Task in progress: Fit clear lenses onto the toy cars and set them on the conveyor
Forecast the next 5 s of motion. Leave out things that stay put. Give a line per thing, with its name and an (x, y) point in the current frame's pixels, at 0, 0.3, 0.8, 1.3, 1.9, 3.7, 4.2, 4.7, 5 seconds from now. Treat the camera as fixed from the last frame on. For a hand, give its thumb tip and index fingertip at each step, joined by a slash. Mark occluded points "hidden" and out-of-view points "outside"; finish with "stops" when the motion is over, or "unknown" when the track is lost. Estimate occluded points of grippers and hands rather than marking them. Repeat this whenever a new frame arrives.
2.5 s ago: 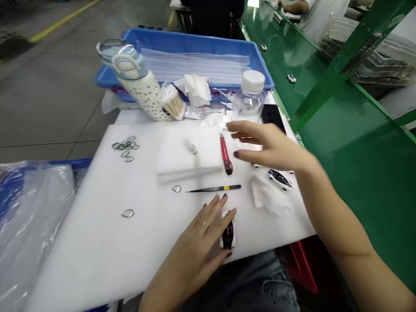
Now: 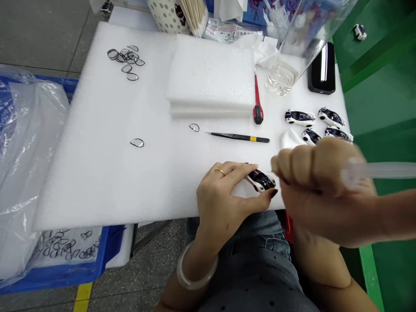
white and black toy car: (260, 179) (254, 189) (250, 176) stops
glue syringe: (351, 173) (248, 33) (257, 34) stops
white wiping cloth: (291, 139) (291, 139) (319, 157) hidden hidden hidden hidden outside outside
clear bottle with white cap: (306, 39) (306, 39) (306, 39) (306, 39) (306, 39) hidden hidden outside (353, 12)
left hand: (267, 186)/(257, 169) (258, 199)/(256, 177) (249, 188)/(245, 160) (238, 185)/(239, 162) unknown

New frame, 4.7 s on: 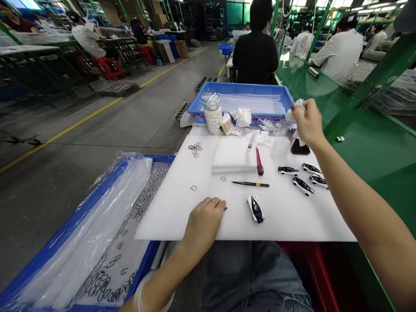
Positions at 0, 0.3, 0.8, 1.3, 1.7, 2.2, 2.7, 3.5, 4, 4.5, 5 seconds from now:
white and black toy car: (255, 209) (255, 209) (255, 209) (255, 209) (255, 209) (255, 208) (255, 209) (253, 207) (399, 255) stops
white and black toy car: (340, 139) (340, 139) (340, 139) (340, 139) (340, 139) (340, 139) (340, 139) (340, 139) (340, 139) (353, 161) (248, 213)
white wiping cloth: (296, 113) (299, 176) (258, 219) (251, 221) (275, 208) (269, 209) (268, 210) (275, 183) stops
clear bottle with white cap: (296, 128) (286, 133) stops
clear black-rimmed lens: hidden hidden (249, 217) (243, 219) (254, 213) (255, 208) (254, 208) hidden hidden hidden hidden
left hand: (218, 207)/(224, 209) (222, 204)/(225, 205) (249, 215)/(248, 212) (251, 218)/(248, 217) (252, 215)/(252, 210) (255, 214)/(252, 202) (252, 215)/(253, 202) (240, 205)/(242, 196) (243, 209)/(244, 207) (247, 209)/(248, 206) (249, 220)/(249, 206)
right hand: (295, 107)/(297, 106) (313, 139)/(318, 157) (259, 221)/(253, 219) (259, 225)/(253, 227) (269, 204)/(268, 207) (262, 208)/(263, 209) (260, 208)/(263, 209) (255, 209)/(255, 193) (367, 203)/(377, 201) (345, 163)/(348, 159) (250, 179)/(249, 171)

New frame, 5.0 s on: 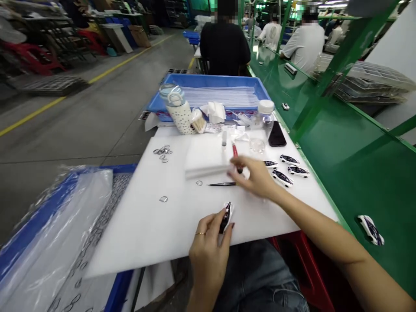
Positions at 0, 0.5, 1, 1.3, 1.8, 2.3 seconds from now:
glue syringe: (224, 139) (240, 164) (255, 194) (254, 195) (253, 199) (249, 186)
left hand: (229, 224)/(227, 209) (236, 231)/(233, 209) (235, 220)/(231, 207) stops
right hand: (226, 180)/(224, 171) (221, 172)/(220, 170) (270, 177)/(256, 209) (257, 179)/(255, 208) (240, 194)/(255, 212) (265, 142)/(250, 183)

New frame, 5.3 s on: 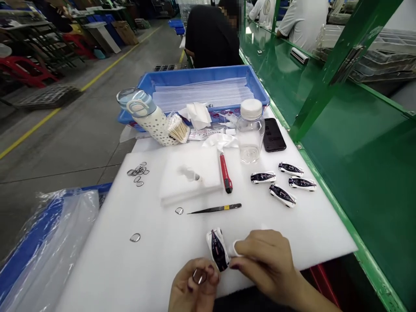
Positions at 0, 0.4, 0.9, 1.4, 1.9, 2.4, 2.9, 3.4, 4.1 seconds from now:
white wiping cloth: (235, 248) (222, 260) (241, 237) (237, 244) (235, 241) (234, 241) (247, 245) (271, 204) (271, 204)
clear black-rimmed lens: (199, 276) (197, 281) (201, 285) (216, 255) (214, 250) (215, 250) hidden hidden hidden
left hand: (191, 283)/(198, 268) (193, 283)/(202, 266) (202, 284)/(203, 270) (216, 259)/(214, 246) (211, 259)/(210, 241) (209, 258)/(208, 236) (212, 258)/(216, 243) (188, 252)/(195, 247) (197, 254)/(201, 246)
right hand: (232, 263)/(232, 263) (226, 267)/(213, 274) (244, 244)/(234, 249) (228, 248)/(227, 246) (226, 246)/(228, 246) (227, 245)/(229, 247) (234, 263)/(226, 258) (217, 245)/(217, 224) (340, 178)/(336, 172)

